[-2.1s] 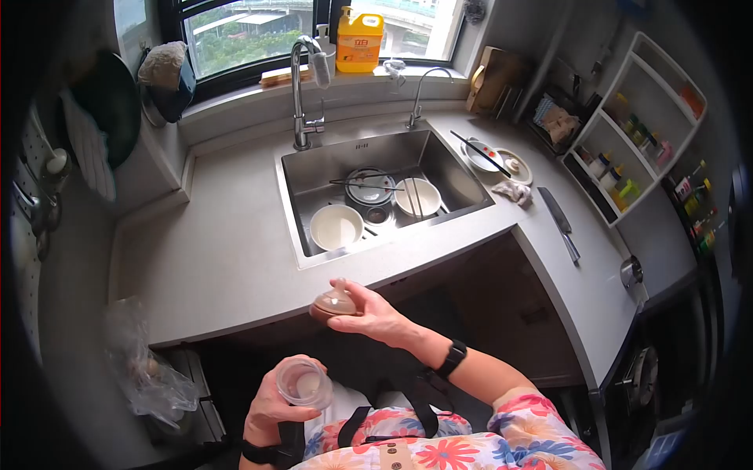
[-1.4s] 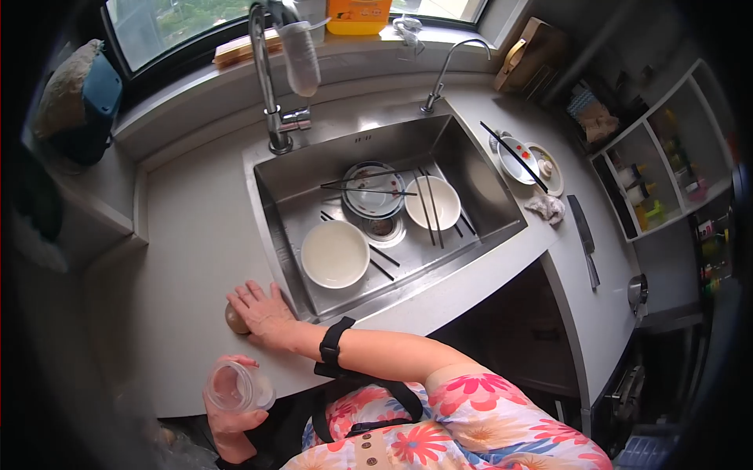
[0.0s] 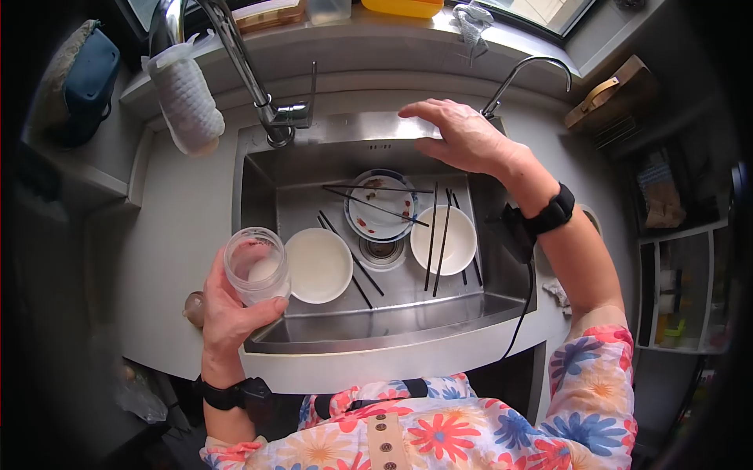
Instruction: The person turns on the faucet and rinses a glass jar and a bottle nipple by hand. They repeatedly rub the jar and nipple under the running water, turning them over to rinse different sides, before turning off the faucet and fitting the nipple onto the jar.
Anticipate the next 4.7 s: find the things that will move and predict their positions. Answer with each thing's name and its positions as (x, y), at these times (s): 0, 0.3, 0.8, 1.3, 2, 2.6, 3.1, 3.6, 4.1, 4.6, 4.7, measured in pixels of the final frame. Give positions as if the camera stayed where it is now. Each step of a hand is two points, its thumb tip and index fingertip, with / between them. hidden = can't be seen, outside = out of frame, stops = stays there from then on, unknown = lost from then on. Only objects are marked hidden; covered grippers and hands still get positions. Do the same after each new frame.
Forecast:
clear glass jar: (258, 266) (255, 252) (262, 241) (264, 239) (253, 232) (268, 222) (286, 228) (354, 265) (328, 260) (295, 234) (296, 239)
left hand: (286, 306)/(255, 242) (282, 288)/(252, 229) (287, 278)/(261, 218) (287, 272)/(261, 213) (276, 264)/(250, 208) (293, 249)/(265, 200) (308, 250)/(285, 209) (363, 276)/(353, 265) (336, 261)/(336, 260) (311, 253)/(294, 223) (311, 258)/(291, 225)
right hand: (422, 142)/(404, 111) (360, 104)/(334, 82) (351, 92)/(320, 86) (336, 86)/(306, 75) (334, 87)/(310, 73) (353, 108)/(324, 86) (441, 208)/(424, 176) (481, 268)/(473, 240) (475, 270)/(468, 246) (359, 265)/(341, 241) (338, 259)/(320, 238)

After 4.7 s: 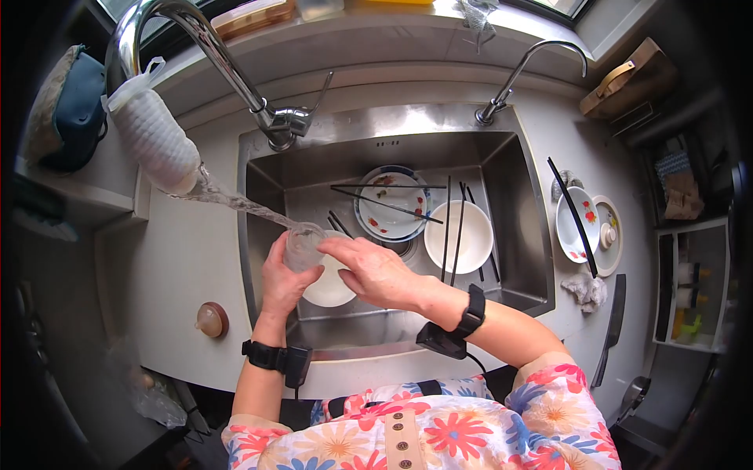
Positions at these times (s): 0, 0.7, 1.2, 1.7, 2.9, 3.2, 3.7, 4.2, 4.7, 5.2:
white bowl with red flowers: (393, 203) (393, 203) (393, 203) (393, 203) (398, 180) (417, 181) (407, 255) (406, 254) (405, 260) (403, 260)
pair of black chopsticks: (388, 196) (388, 196) (388, 196) (391, 213) (364, 204) stops
left hand: (320, 266)/(297, 233) (320, 273)/(309, 251) (312, 275)/(287, 242) (317, 270)/(295, 240) (322, 270)/(301, 244) (323, 271)/(304, 244) stops
right hand: (346, 269)/(326, 249) (334, 268)/(320, 242) (371, 222)/(359, 208) (411, 220)/(406, 217) (421, 166)/(422, 166) (449, 171)/(451, 174) (439, 241)/(445, 247) (436, 240)/(441, 246) stops

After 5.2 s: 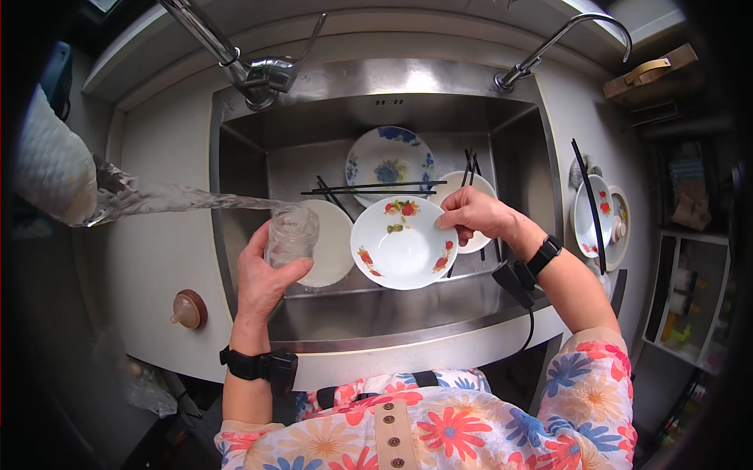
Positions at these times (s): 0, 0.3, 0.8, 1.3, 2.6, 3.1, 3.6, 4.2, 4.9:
clear glass jar: (294, 237) (296, 237) (300, 240) (293, 235) (289, 238) (275, 248) (273, 250) (277, 230) (283, 239)
white bowl with red flowers: (404, 242) (418, 178) (391, 149) (391, 164) stops
right hand: (439, 222)/(443, 230) (455, 166)/(457, 165) (426, 135)/(424, 136) (437, 145)/(433, 136) (296, 231)/(301, 227) (318, 262)/(302, 254) (282, 279)/(263, 255) (306, 202)/(305, 188) (267, 208)/(272, 232)

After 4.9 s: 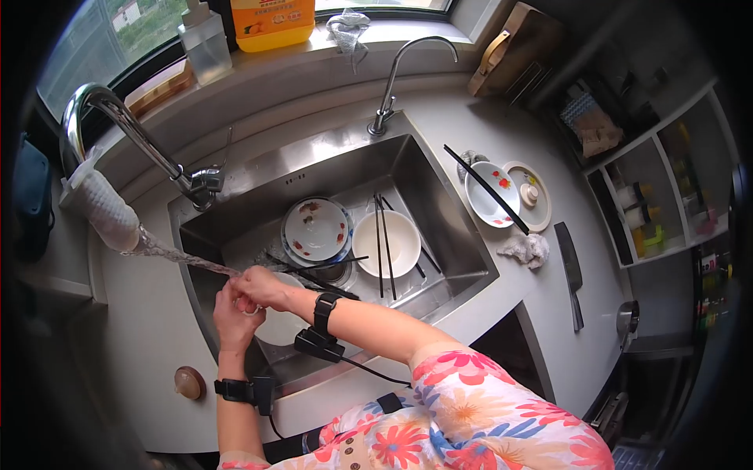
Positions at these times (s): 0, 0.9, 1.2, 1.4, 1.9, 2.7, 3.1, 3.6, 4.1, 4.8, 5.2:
clear glass jar: (246, 301) (256, 301) (248, 298) (248, 293) (244, 290) (249, 292) (249, 283) hidden hidden (163, 323) (161, 323)
bottle nipple with brown collar: (188, 383) (188, 383) (188, 383) (188, 383) (188, 383) (188, 383) (188, 383) (188, 383) (192, 384) (283, 285) (274, 280)
left hand: (260, 308)/(238, 281) (267, 314)/(244, 287) (259, 316)/(249, 287) (256, 320)/(240, 279) (255, 311)/(232, 275) (270, 304)/(239, 282) (259, 290)/(248, 278) (283, 331)/(275, 335) (283, 343)/(265, 335) (182, 324)/(151, 316) (176, 339)/(149, 334)
right hand: (228, 279)/(237, 298) (239, 280)/(250, 293) (249, 269)/(248, 271) (275, 290)/(252, 290) (248, 306)/(242, 309) (252, 306)/(258, 297) (253, 262)/(256, 260) (201, 365)/(182, 351) (209, 390)/(178, 374) (292, 263)/(275, 281) (280, 263)/(270, 278)

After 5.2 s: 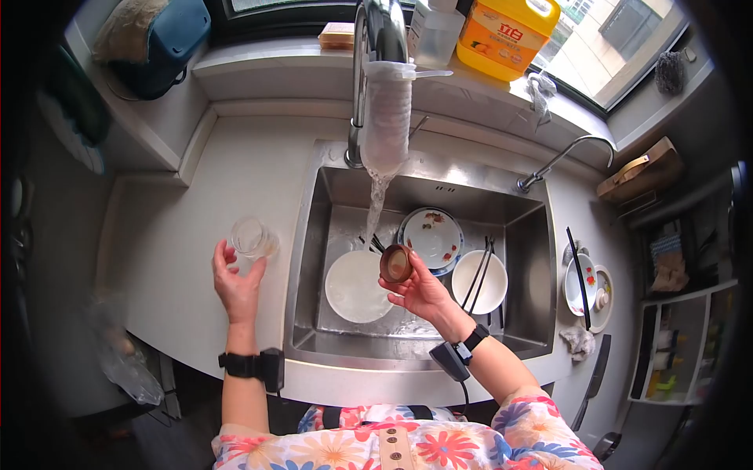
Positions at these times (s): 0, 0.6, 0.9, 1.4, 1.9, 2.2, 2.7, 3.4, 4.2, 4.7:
clear glass jar: (253, 239) (253, 239) (253, 239) (253, 239) (253, 239) (253, 239) (255, 237) (311, 254) (360, 256) (366, 264)
bottle nipple with brown collar: (395, 264) (383, 268) (383, 266) (384, 264) (361, 255) (357, 256) (375, 280) (364, 263) (388, 250) hidden
left hand: (264, 263)/(236, 243) (394, 290)/(388, 286) (391, 276)/(387, 277) (387, 270)/(387, 270) (356, 278)/(356, 258) (237, 272)/(222, 254) (271, 244)/(242, 224) (328, 273)/(300, 239) (367, 279)/(354, 244) (372, 290)/(362, 250)
right hand: (413, 253)/(391, 260) (399, 253)/(380, 257) (399, 250)/(382, 256) (394, 245)/(393, 258) (370, 233)/(355, 243) (375, 234)/(352, 243) (381, 259)/(369, 266) (365, 238)/(359, 248) (381, 253)/(382, 228) (392, 296)/(385, 279)

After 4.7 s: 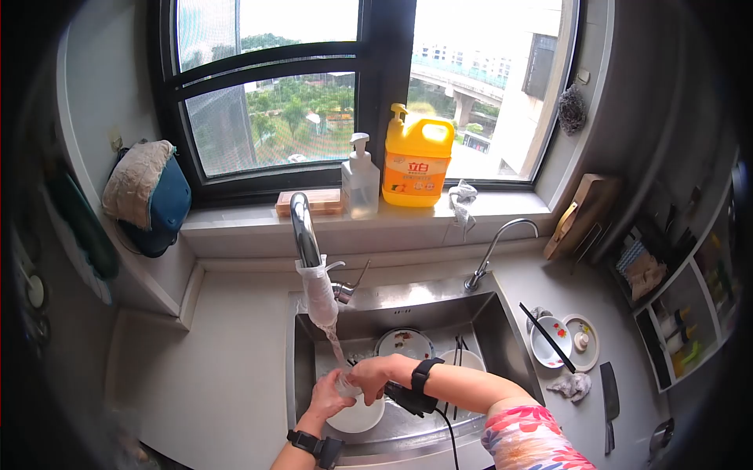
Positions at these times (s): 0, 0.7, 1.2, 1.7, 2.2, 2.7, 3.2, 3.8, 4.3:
clear glass jar: (347, 383) (349, 380) (348, 374) (358, 381) (368, 397) (372, 394) (381, 414) stops
bottle nipple with brown collar: hidden hidden hidden hidden hidden (383, 378) (388, 391) (398, 394) (391, 394)
left hand: (356, 402)/(342, 373) (359, 396)/(343, 370) (355, 392)/(333, 365) (369, 396)/(351, 367) (373, 415)/(363, 385) (382, 411)/(375, 380) (389, 419)/(388, 395) (392, 419)/(401, 403) (392, 424)/(393, 404)
right hand: (372, 403)/(365, 391) (354, 366)/(347, 347) (351, 296)/(362, 271) (358, 385)/(339, 356) (382, 402)/(365, 373) (381, 382)/(381, 360) (378, 393)/(382, 377) (400, 389)/(386, 378) (396, 378)/(384, 383)

